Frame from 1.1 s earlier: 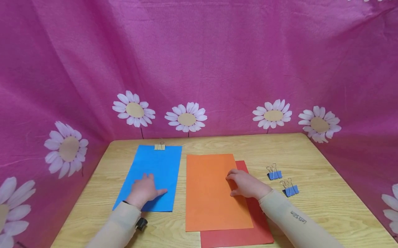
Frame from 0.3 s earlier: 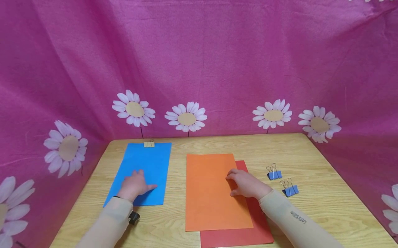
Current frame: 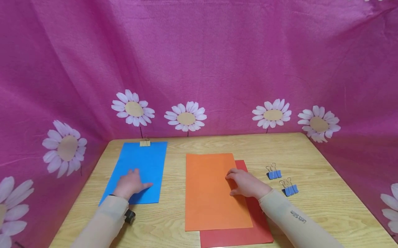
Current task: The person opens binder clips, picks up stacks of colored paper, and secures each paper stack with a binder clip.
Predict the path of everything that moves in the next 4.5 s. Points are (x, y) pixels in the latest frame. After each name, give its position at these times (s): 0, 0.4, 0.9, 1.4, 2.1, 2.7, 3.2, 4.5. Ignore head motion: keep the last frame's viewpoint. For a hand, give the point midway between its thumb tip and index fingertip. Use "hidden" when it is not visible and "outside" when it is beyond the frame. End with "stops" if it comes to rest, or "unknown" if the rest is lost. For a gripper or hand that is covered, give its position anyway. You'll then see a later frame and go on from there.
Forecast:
blue paper stack with yellow clip: (138, 171) (135, 170) (135, 170) (133, 169) (129, 170) stops
left hand: (149, 174) (146, 174) (145, 173) (143, 173) (140, 173) (139, 173) (139, 173) (194, 185)

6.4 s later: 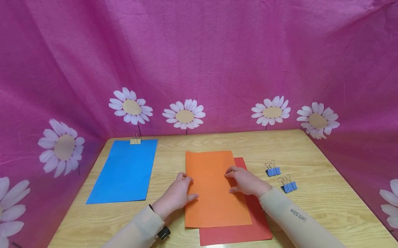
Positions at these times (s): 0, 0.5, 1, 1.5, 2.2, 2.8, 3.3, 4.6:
left hand: (199, 186) (198, 183) (195, 180) (195, 180) (193, 174) stops

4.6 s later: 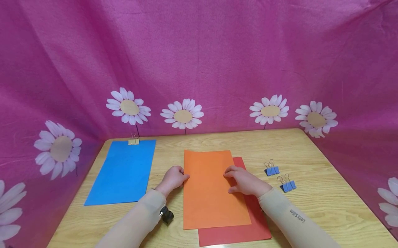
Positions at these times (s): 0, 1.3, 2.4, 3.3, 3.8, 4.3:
right hand: (227, 181) (228, 180) (268, 162) stops

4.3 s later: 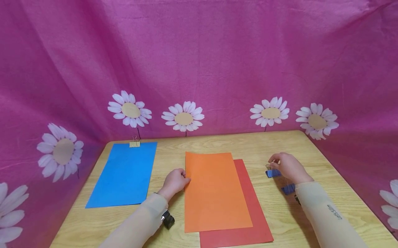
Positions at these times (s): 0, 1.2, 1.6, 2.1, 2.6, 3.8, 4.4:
blue binder clip: (274, 172) (269, 170) (268, 170) stops

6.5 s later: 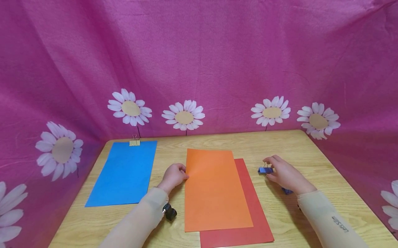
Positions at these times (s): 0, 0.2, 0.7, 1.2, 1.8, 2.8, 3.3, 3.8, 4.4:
blue binder clip: (266, 169) (265, 170) (258, 165) (243, 164) (226, 156) (218, 149) (215, 147) (214, 146) (213, 151)
right hand: (264, 167) (265, 166) (259, 160) (245, 161) (229, 154) (221, 147) (218, 143) (217, 142) (215, 146)

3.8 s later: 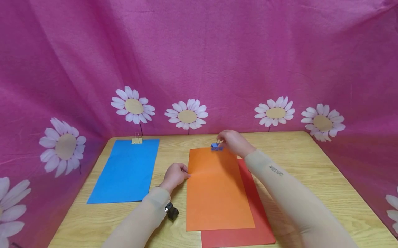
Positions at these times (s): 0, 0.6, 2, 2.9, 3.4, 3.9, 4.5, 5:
blue binder clip: (217, 146) (216, 151) (215, 151) stops
right hand: (220, 142) (217, 146) (218, 145) (220, 144) (232, 160) (239, 176) (243, 183) (243, 183)

